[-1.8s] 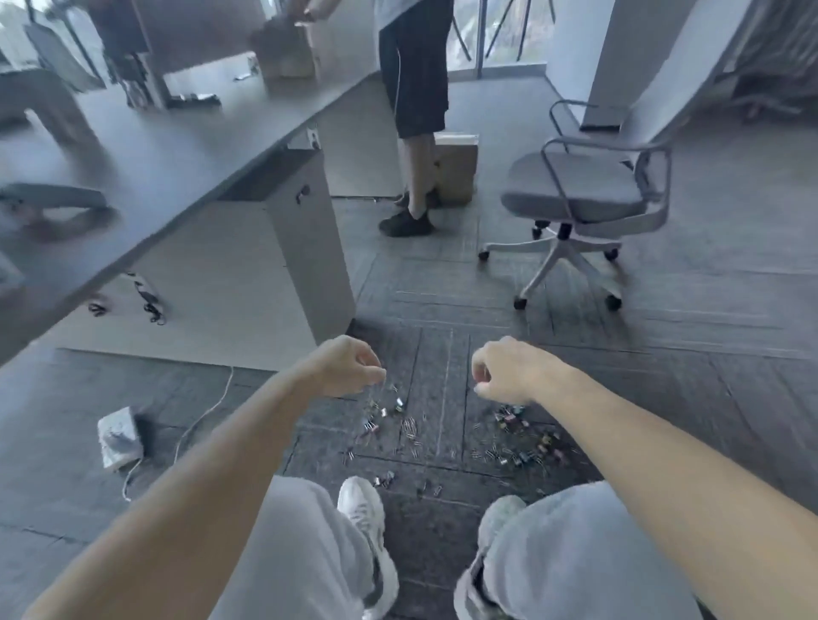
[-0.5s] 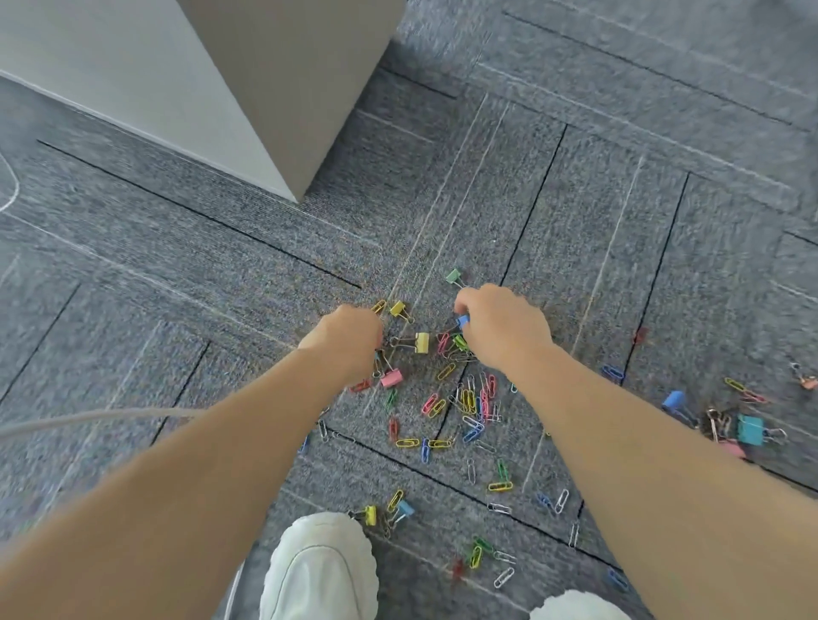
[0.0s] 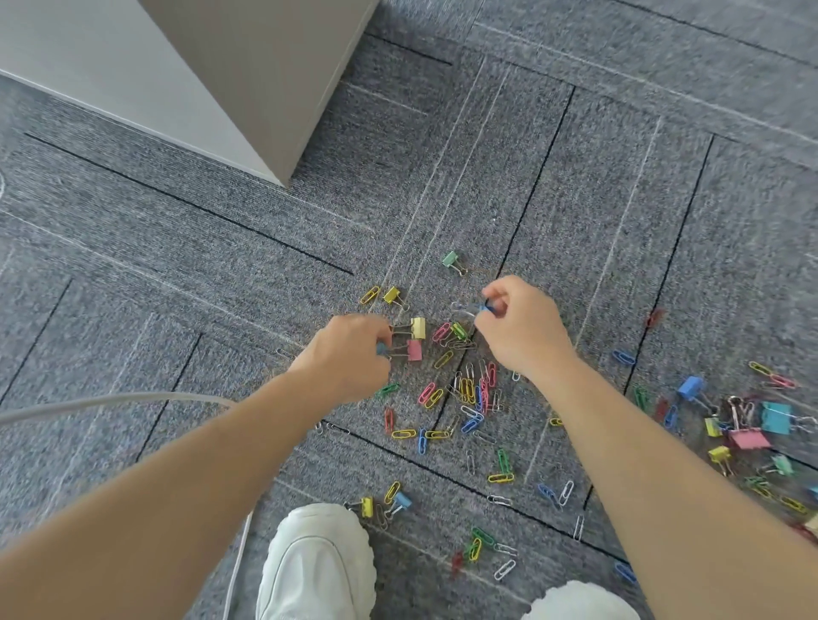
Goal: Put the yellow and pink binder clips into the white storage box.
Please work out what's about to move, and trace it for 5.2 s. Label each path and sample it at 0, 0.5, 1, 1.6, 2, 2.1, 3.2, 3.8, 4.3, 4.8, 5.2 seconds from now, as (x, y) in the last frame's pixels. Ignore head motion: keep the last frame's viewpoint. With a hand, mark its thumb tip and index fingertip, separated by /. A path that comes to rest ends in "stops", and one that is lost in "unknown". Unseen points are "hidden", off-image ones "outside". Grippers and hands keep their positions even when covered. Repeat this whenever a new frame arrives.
small blue binder clip: (488, 307) hidden hidden (515, 361) hidden hidden hidden hidden hidden hidden hidden
mint green binder clip: (450, 260) (450, 260) (450, 260) (450, 260) (450, 260) (451, 258) (456, 280) hidden hidden hidden hidden
yellow binder clip: (391, 295) (391, 295) (391, 295) (391, 295) (391, 295) (391, 295) (391, 295) (391, 295) (438, 371) (505, 476) (536, 528)
left hand: (372, 352)/(386, 348) (400, 370)/(402, 355) (420, 358)/(401, 367) (398, 351)/(418, 338) (438, 331)/(412, 322) (432, 336)/(410, 330) (406, 338)/(371, 350) (366, 372)/(363, 359) (384, 372)/(368, 415) (412, 487)/(396, 476) (375, 529)/(362, 487)
right hand: (482, 308)/(482, 296) (455, 337)/(455, 344) (450, 334)/(459, 330) (495, 344)/(485, 328) (460, 267)/(472, 271) (444, 261)/(465, 254) (450, 283)/(468, 292) (398, 275)/(401, 285) (395, 297)/(416, 307) (473, 436)/(483, 461) (404, 513)/(422, 519)

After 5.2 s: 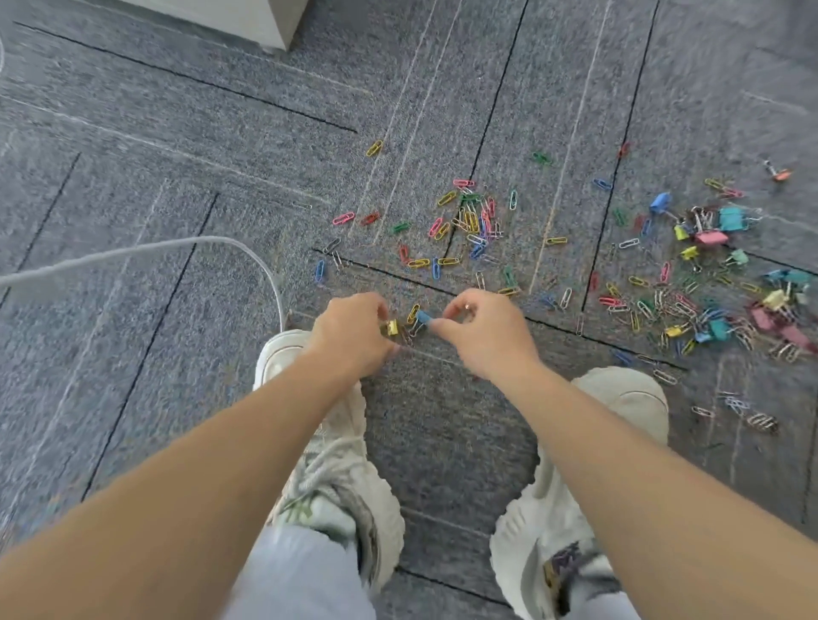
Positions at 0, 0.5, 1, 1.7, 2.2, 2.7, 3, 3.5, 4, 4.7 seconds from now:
yellow binder clip: (548, 275) (591, 318) (639, 367) hidden hidden (791, 385) (786, 385) (777, 384) (766, 384) (758, 395)
small yellow binder clip: (391, 329) (398, 322) (518, 318) hidden hidden hidden hidden hidden hidden hidden
teal binder clip: (718, 329) (718, 329) (718, 329) (718, 329) (747, 334) (795, 363) (797, 362) (800, 361) (802, 359) (786, 365)
small teal binder clip: (702, 336) (702, 336) (702, 336) (702, 336) (702, 336) (714, 324) (723, 316) (739, 302) (703, 304) hidden
pink binder clip: (762, 318) (762, 318) (762, 318) (762, 318) (762, 318) (762, 318) (773, 324) (793, 335) (817, 348) (790, 349)
left hand: (402, 345)/(385, 316) (390, 329)/(388, 329) (523, 335)/(530, 307) (681, 294)/(658, 320) (723, 305)/(701, 310) (707, 343)/(695, 336) (749, 339)/(731, 341) (763, 285)/(730, 301) (716, 298)/(714, 308) (694, 320)/(687, 323)
right hand: (428, 315)/(445, 320) (427, 325)/(444, 331) (637, 347)/(625, 327) (749, 312)/(766, 339) (749, 310)/(757, 333) (800, 329)/(796, 341) (779, 306)/(788, 324) (773, 304)/(781, 335) outside/(808, 345) (787, 345)/(783, 334)

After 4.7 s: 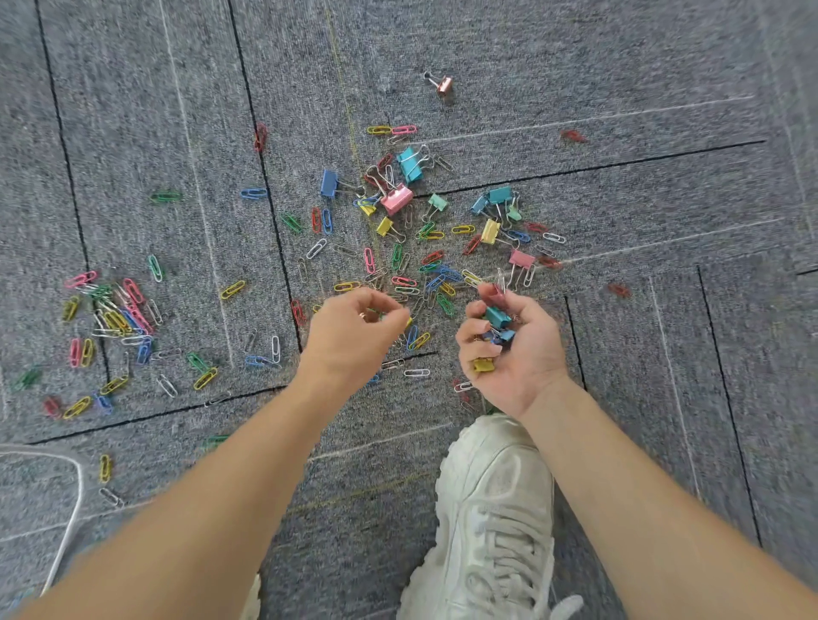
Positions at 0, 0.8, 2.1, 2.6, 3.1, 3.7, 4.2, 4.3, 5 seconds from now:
teal binder clip: (497, 317) (483, 331) hidden hidden hidden hidden hidden hidden hidden
pink binder clip: (496, 298) (474, 313) hidden hidden hidden hidden hidden hidden hidden
left hand: (406, 307)/(401, 314) (405, 328)/(398, 326) (408, 385)/(396, 375) (413, 340)/(406, 349) (374, 314)/(365, 319) unknown
right hand: (490, 296)/(481, 288) (462, 312)/(460, 302) (481, 310)/(474, 330) (529, 358)/(533, 374) (474, 327)/(525, 343) unknown

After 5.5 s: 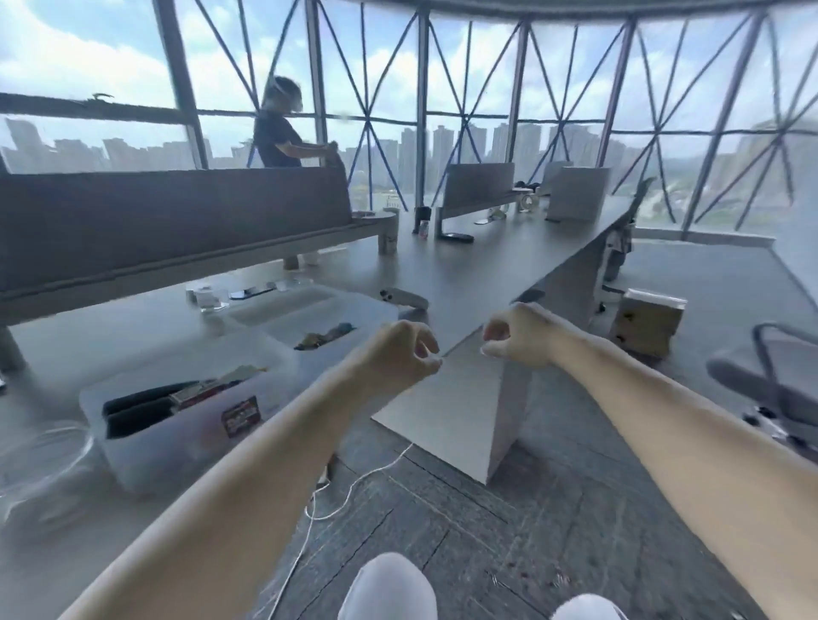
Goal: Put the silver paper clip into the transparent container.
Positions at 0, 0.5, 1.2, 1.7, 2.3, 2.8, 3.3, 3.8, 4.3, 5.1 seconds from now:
left hand: (439, 360)/(437, 358) (701, 585)/(688, 585) outside outside outside outside outside outside outside/(616, 607) outside
right hand: (481, 351)/(484, 346) outside outside outside outside outside outside outside outside outside

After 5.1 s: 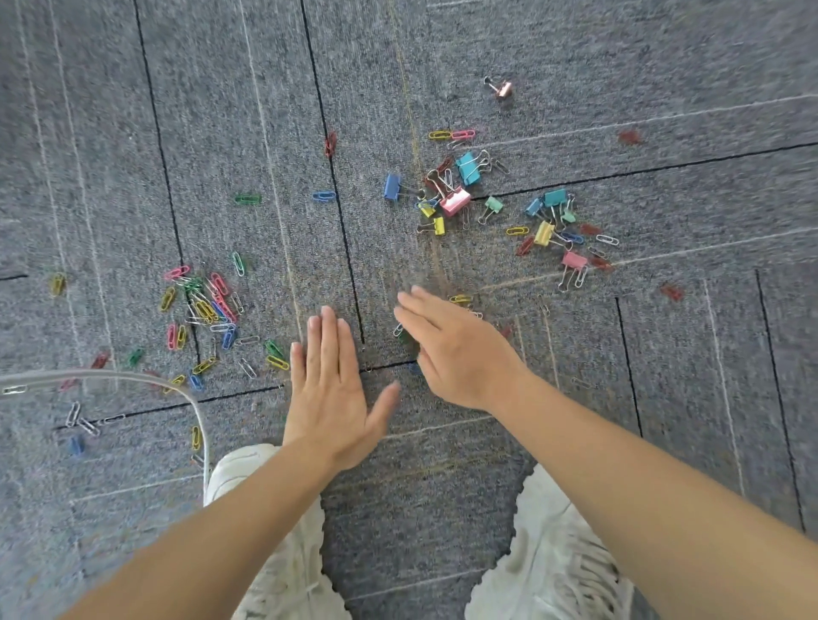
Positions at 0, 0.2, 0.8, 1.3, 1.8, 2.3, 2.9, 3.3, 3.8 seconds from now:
bunch of colored and silver paper clips: (445, 345) (445, 350) (495, 351) (495, 352) (495, 353) (495, 354) (492, 326) (490, 304) (487, 270)
left hand: (393, 374)/(332, 316) (412, 378)/(359, 317) (504, 374)/(466, 285) (500, 340)/(475, 333) (501, 327)/(477, 326) (483, 370)/(469, 329) (479, 356)/(466, 346) (500, 336)/(468, 346) (469, 284)/(459, 307)
right hand: (426, 346)/(405, 307) (473, 362)/(462, 326) (557, 361)/(532, 338) (561, 365)/(548, 358) (550, 365)/(539, 360) (543, 349)/(528, 348) (534, 349)/(521, 345) (536, 349)/(522, 345) (534, 347)/(524, 339)

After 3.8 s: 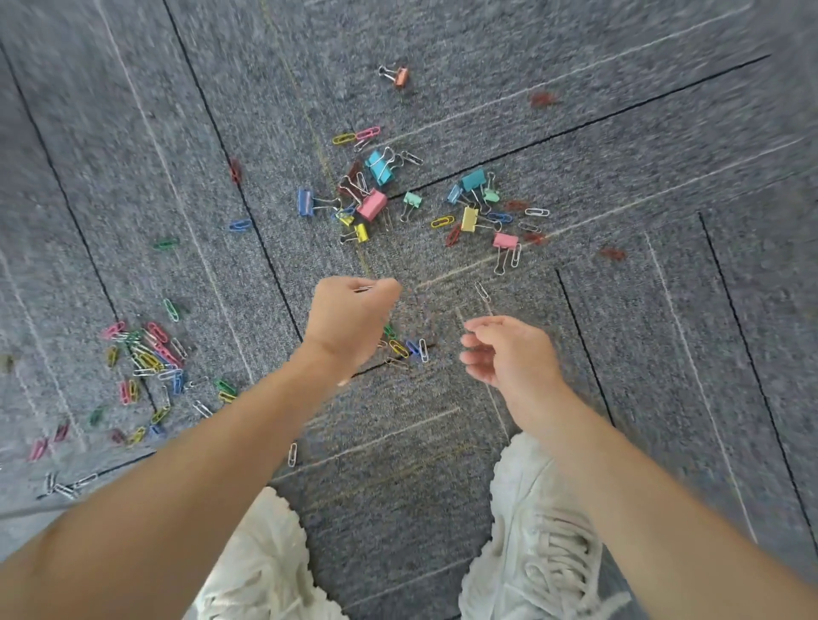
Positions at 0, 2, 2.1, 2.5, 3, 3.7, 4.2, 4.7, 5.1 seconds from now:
bunch of colored and silver paper clips: (364, 291) (453, 333) (450, 332) (454, 341) (458, 351) (444, 297) hidden (13, 502) (173, 388)
left hand: (391, 291)/(381, 318) (471, 364)/(473, 364) (470, 364)/(476, 355) (485, 359)/(470, 351) (427, 376)/(410, 357) (253, 392)/(263, 386) unknown

